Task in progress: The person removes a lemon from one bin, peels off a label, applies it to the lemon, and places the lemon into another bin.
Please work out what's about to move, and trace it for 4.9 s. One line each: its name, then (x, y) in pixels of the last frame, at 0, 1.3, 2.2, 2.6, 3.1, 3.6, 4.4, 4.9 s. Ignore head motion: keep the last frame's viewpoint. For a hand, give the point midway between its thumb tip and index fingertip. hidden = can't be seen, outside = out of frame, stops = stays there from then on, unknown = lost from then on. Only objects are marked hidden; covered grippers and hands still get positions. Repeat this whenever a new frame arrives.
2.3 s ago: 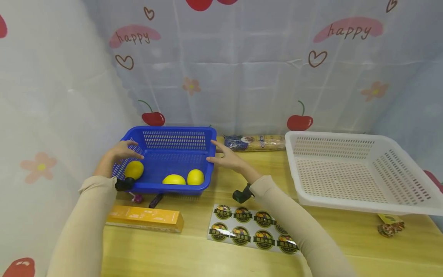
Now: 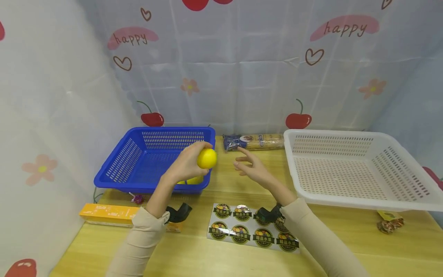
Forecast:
yellow lemon: (206, 158) (247, 185) (247, 184) (252, 181) (251, 184) (252, 178) (251, 185) (251, 169)
left hand: (212, 159) (250, 186) (251, 185) (255, 182) (253, 183) (253, 178) (253, 185) (252, 169)
right hand: (238, 154) (263, 191) (263, 214) stops

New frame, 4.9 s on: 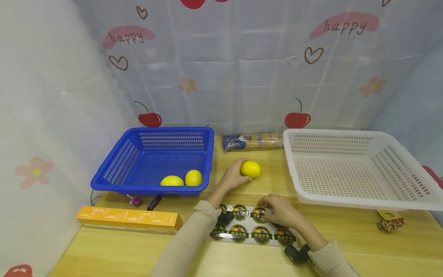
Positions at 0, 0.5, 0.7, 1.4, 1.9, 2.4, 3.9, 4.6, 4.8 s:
white sheet of round labels: (250, 225) (250, 225) (250, 225) (250, 221) (256, 220) (257, 223) (259, 221) stops
round black and gold label: (222, 209) (222, 209) (222, 209) (225, 206) (227, 204) (228, 204) (233, 207) (236, 201) (238, 188)
left hand: (252, 170) (252, 171) (250, 172) (241, 205) (238, 202) (239, 201) (235, 201) (237, 193) (239, 182)
right hand: (261, 213) (261, 213) (261, 213) (262, 212) (261, 209) (249, 205) (257, 169) (250, 168) (250, 171)

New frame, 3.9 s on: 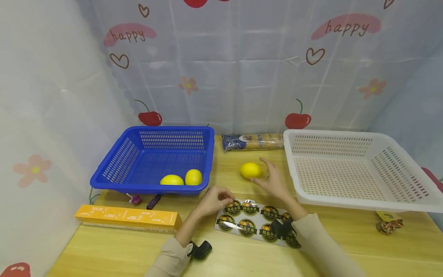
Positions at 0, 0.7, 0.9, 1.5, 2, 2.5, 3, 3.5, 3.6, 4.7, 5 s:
yellow lemon: (251, 171) (250, 170) (249, 171) (250, 177) (251, 177) (250, 175) (248, 169) (247, 163) stops
round black and gold label: (233, 207) (236, 200) (238, 188) (248, 172) (249, 174) (250, 175) (251, 166) (249, 160) stops
left hand: (235, 201) (237, 193) (239, 182) (247, 166) (249, 168) (249, 168) (246, 162) (246, 155) stops
right hand: (257, 169) (250, 168) (250, 171) (248, 176) (247, 176) (246, 176) (248, 168) (247, 162) (246, 162) (250, 152) (252, 151)

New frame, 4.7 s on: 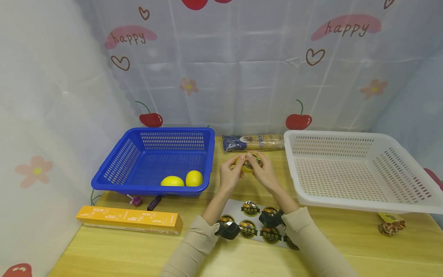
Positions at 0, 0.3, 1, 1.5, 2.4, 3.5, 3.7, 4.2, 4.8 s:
yellow lemon: (249, 164) (249, 163) (250, 163) (251, 163) (269, 154) (313, 128) (313, 128) (310, 136) (305, 149)
round black and gold label: (250, 162) (249, 162) (250, 161) (251, 160) (272, 151) (317, 123) (317, 124) (313, 132) (305, 143)
left hand: (245, 155) (246, 155) (244, 156) (246, 154) (259, 150) (295, 162) stops
right hand: (250, 153) (253, 152) (257, 151) (256, 153) (276, 145) (322, 119) (321, 119) (315, 129) (307, 142)

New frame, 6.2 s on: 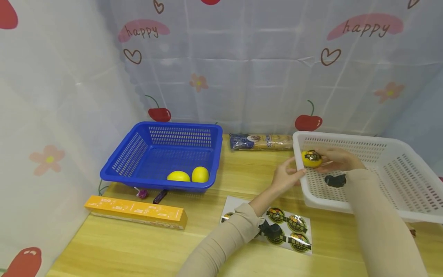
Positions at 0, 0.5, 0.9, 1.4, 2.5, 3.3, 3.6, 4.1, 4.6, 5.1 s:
left hand: (304, 164) (305, 164) (304, 163) (287, 156) (184, 151) (179, 162) (182, 171) (188, 174) (204, 171) (207, 174)
right hand: (315, 153) (314, 159) (314, 158) (320, 137) (229, 142) (218, 149) stops

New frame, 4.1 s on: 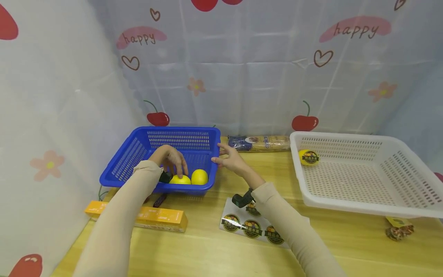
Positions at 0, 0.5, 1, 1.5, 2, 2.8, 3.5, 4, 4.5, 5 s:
yellow lemon: (199, 178) (199, 178) (199, 176) (197, 146) (195, 132) (232, 148) (251, 170) (252, 183) (256, 185) (256, 186)
left hand: (187, 178) (202, 174) (206, 176) (203, 147) (199, 132) (237, 148) (255, 169) (256, 183) stops
right hand: (216, 151) (216, 151) (216, 151) (216, 151) (218, 151) (250, 167) (265, 183) (267, 197) (266, 211) (263, 211)

